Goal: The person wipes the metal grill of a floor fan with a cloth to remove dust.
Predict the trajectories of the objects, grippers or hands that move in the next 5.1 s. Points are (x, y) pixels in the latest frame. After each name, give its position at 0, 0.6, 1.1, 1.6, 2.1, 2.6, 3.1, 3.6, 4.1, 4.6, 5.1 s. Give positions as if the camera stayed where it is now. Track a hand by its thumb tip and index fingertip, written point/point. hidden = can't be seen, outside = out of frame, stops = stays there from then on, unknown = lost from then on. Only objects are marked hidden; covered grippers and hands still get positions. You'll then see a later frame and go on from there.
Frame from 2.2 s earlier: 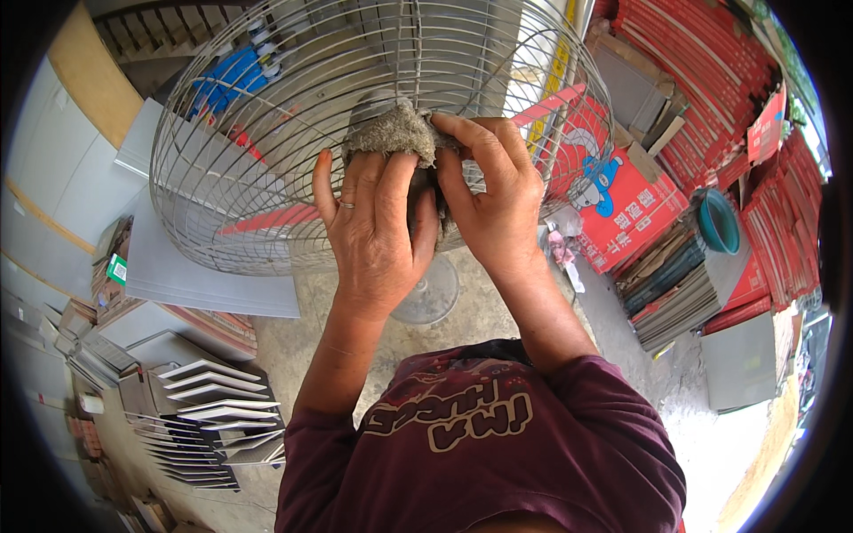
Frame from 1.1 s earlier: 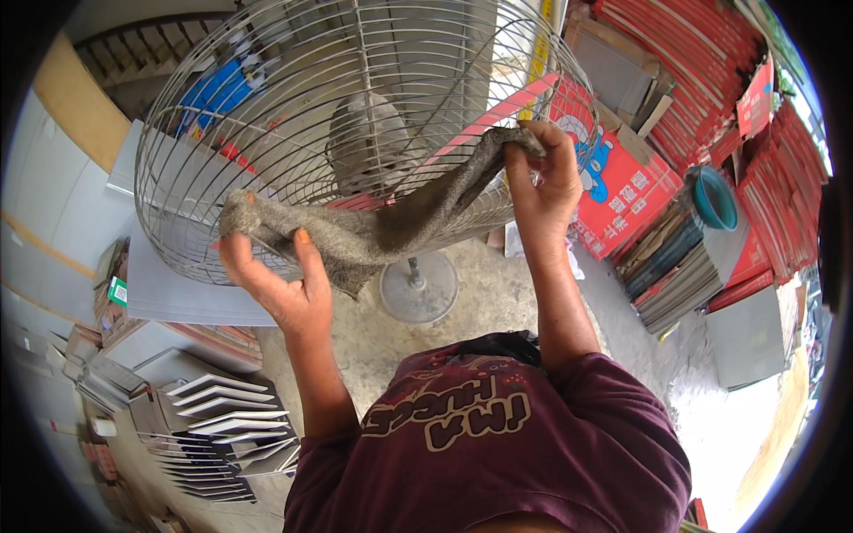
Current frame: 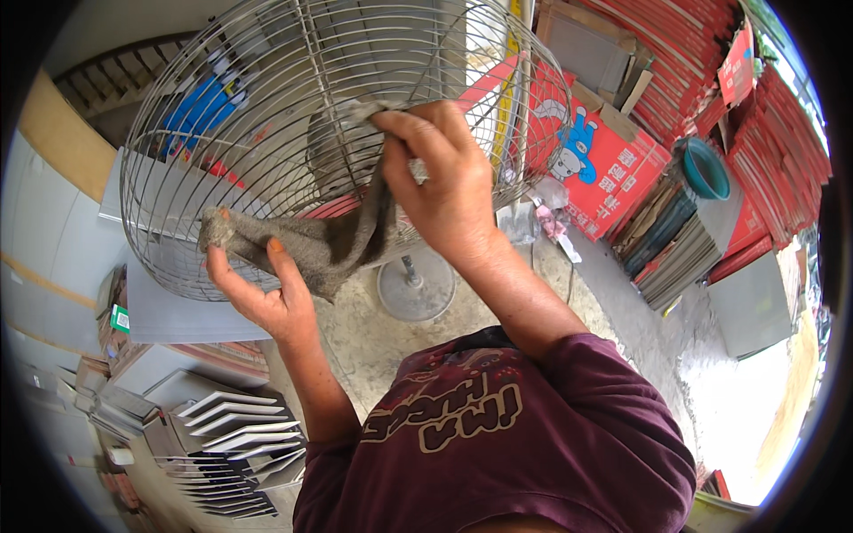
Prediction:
gray cleaning cloth: (333, 237) (358, 229) (405, 173) (391, 237) (362, 269) (350, 205) (358, 198) (368, 239) (360, 243) (365, 200) (360, 241)
left hand: (267, 243)/(215, 228) (290, 233)/(237, 215) (397, 188)/(381, 153) (314, 204)/(295, 200) (244, 231)/(232, 226) (325, 196)/(310, 194) (337, 180)/(330, 171) (271, 220)/(259, 218) (257, 238)/(243, 239) (342, 179)/(334, 171) (254, 233)/(242, 232)
right hand: (402, 142)/(386, 117) (480, 130)/(479, 107) (481, 128)/(480, 107) (481, 132)/(484, 118) (421, 147)/(426, 130) (373, 161)/(366, 140) (376, 161)/(368, 140) (453, 142)/(448, 120) (476, 141)/(473, 121) (379, 162)/(368, 138) (457, 144)/(453, 118)

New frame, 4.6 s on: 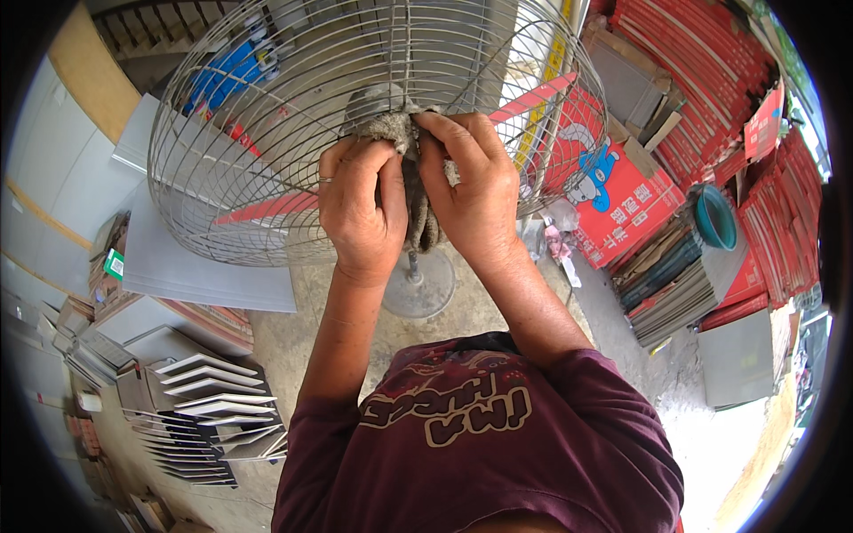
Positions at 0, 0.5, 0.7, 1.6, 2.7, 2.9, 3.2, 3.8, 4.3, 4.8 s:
gray cleaning cloth: (413, 180) (396, 220) (397, 221) (422, 191) (392, 227) (395, 223) (404, 221) (396, 215) (399, 228) (438, 211)
left hand: (393, 155)/(390, 145) (287, 193)/(275, 189) (273, 207)/(264, 204) (386, 169)/(383, 156) (284, 211)/(274, 206) (285, 209)/(273, 206) (333, 187)/(326, 180) (330, 185)/(320, 178) (298, 214)/(284, 210) (395, 178)/(392, 171)
right hand: (432, 147)/(428, 121) (504, 146)/(506, 120) (516, 148)/(519, 125) (455, 159)/(450, 132) (507, 157)/(509, 134) (509, 158)/(512, 135) (482, 158)/(482, 132) (465, 158)/(461, 130) (511, 160)/(514, 135) (508, 162)/(511, 136)

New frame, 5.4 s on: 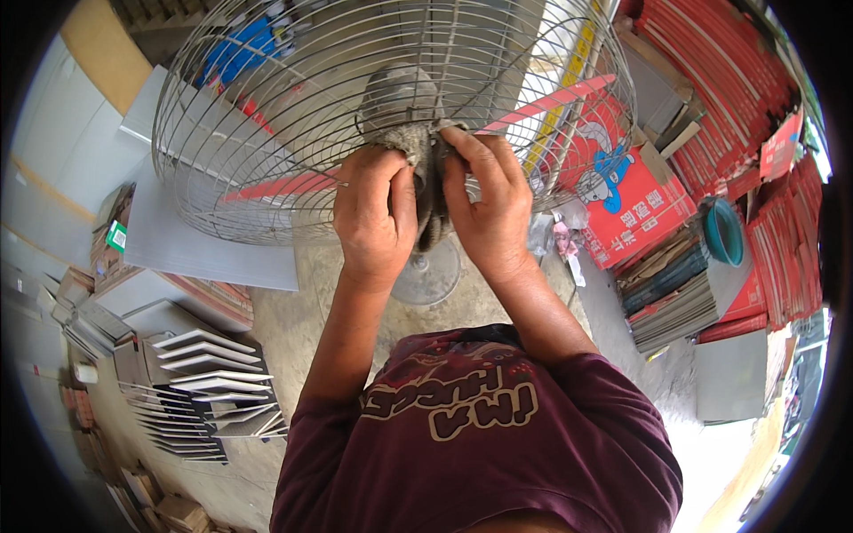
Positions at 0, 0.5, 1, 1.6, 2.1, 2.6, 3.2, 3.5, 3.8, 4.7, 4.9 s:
gray cleaning cloth: (422, 180) (409, 218) (437, 201) (421, 200) (412, 218) (430, 201) (418, 205) (409, 218) (411, 222) (411, 221) (407, 228)
left hand: (402, 165)/(400, 156) (311, 195)/(301, 192) (402, 186)/(397, 178) (376, 175)/(371, 170) (320, 196)/(309, 194) (407, 186)/(403, 178) (377, 183)/(372, 177) (332, 200)/(322, 196) (332, 207)/(320, 206) (362, 200)/(352, 197) (337, 209)/(330, 207)
right hand: (457, 160)/(452, 132) (528, 161)/(533, 139) (487, 176)/(488, 145) (475, 166)/(474, 141) (520, 168)/(525, 145) (462, 183)/(459, 157) (471, 171)/(470, 148) (511, 173)/(515, 152) (506, 178)/(512, 156) (486, 179)/(484, 158) (495, 184)/(496, 169)

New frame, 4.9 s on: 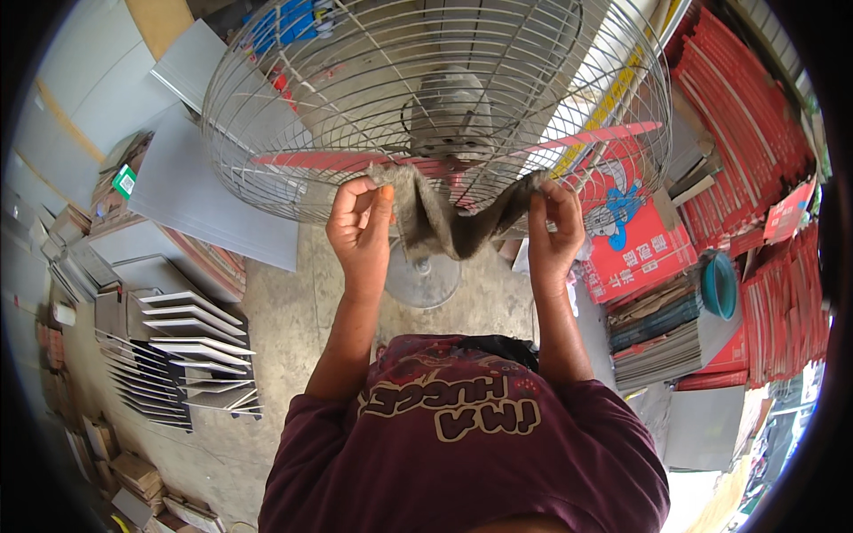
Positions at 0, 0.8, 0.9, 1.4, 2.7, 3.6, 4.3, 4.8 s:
gray cleaning cloth: (450, 224) (316, 220) (298, 210) (257, 187) (299, 232) (265, 124) (226, 174) (222, 190)
left hand: (388, 191)/(380, 188) (214, 197)/(208, 189) (198, 195)/(191, 187) (198, 196)/(193, 190) (200, 189)/(186, 189) (267, 46)/(255, 35) (213, 140)/(203, 136) (205, 149)/(196, 146)
right hand: (536, 199)/(541, 185) (458, 118)/(461, 93) (450, 50)/(450, 25) (230, 71)/(214, 60) (411, 184)/(413, 164) (304, 83)/(302, 47) (252, 165)/(235, 138) (266, 185)/(259, 161)

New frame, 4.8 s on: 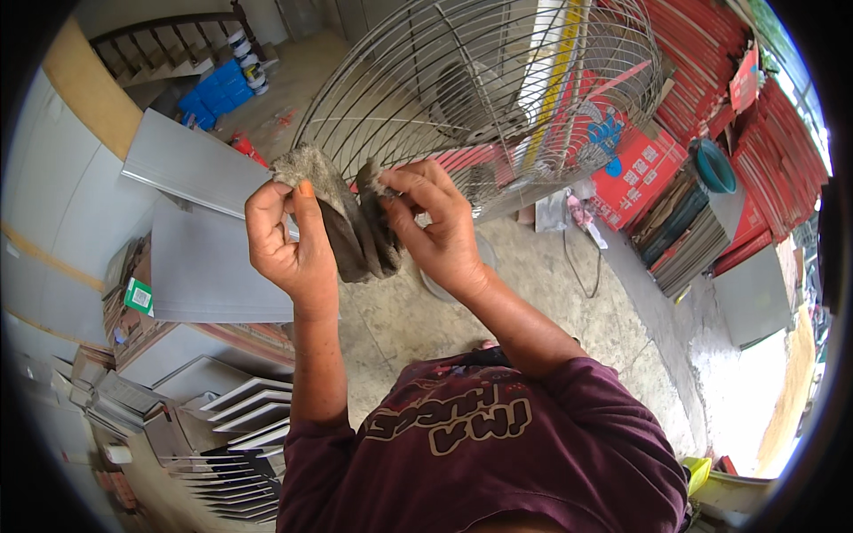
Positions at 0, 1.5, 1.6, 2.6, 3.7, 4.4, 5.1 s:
gray cleaning cloth: (346, 224) (333, 219) (333, 220) (418, 124) (333, 226) (446, 125) (343, 184)
left hand: (305, 187)/(292, 187) (297, 201)/(288, 202) (294, 201)/(285, 203) (390, 52)/(385, 39) (262, 192)/(254, 190) (423, 97)/(425, 86) (333, 193)/(323, 188)
right hand: (394, 203)/(385, 179) (370, 211)/(350, 192) (370, 212)/(351, 193) (451, 80)/(451, 43) (381, 209)/(364, 188) (475, 125)/(478, 84) (382, 195)/(372, 169)

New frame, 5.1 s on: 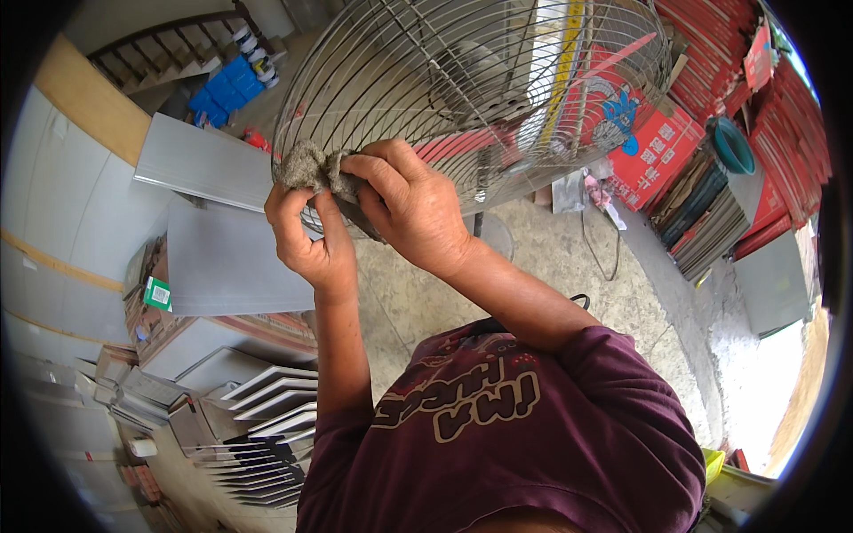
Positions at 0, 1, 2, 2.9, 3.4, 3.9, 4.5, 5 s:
gray cleaning cloth: (328, 180) (442, 130) (369, 201) (430, 131) (358, 172) (359, 219) (383, 141) (388, 122)
left hand: (322, 189)/(309, 185) (436, 139)/(432, 129) (354, 211)/(344, 206) (420, 141)/(408, 135) (355, 194)/(340, 194) (324, 225)/(318, 222) (283, 86)/(260, 86) (358, 60)/(345, 54)
right hand: (368, 188)/(353, 163) (468, 130)/(473, 100) (400, 198)/(391, 180) (454, 123)/(455, 95) (389, 178)/(380, 154) (392, 201)/(381, 186) (445, 75)/(450, 47) (405, 51)/(409, 24)

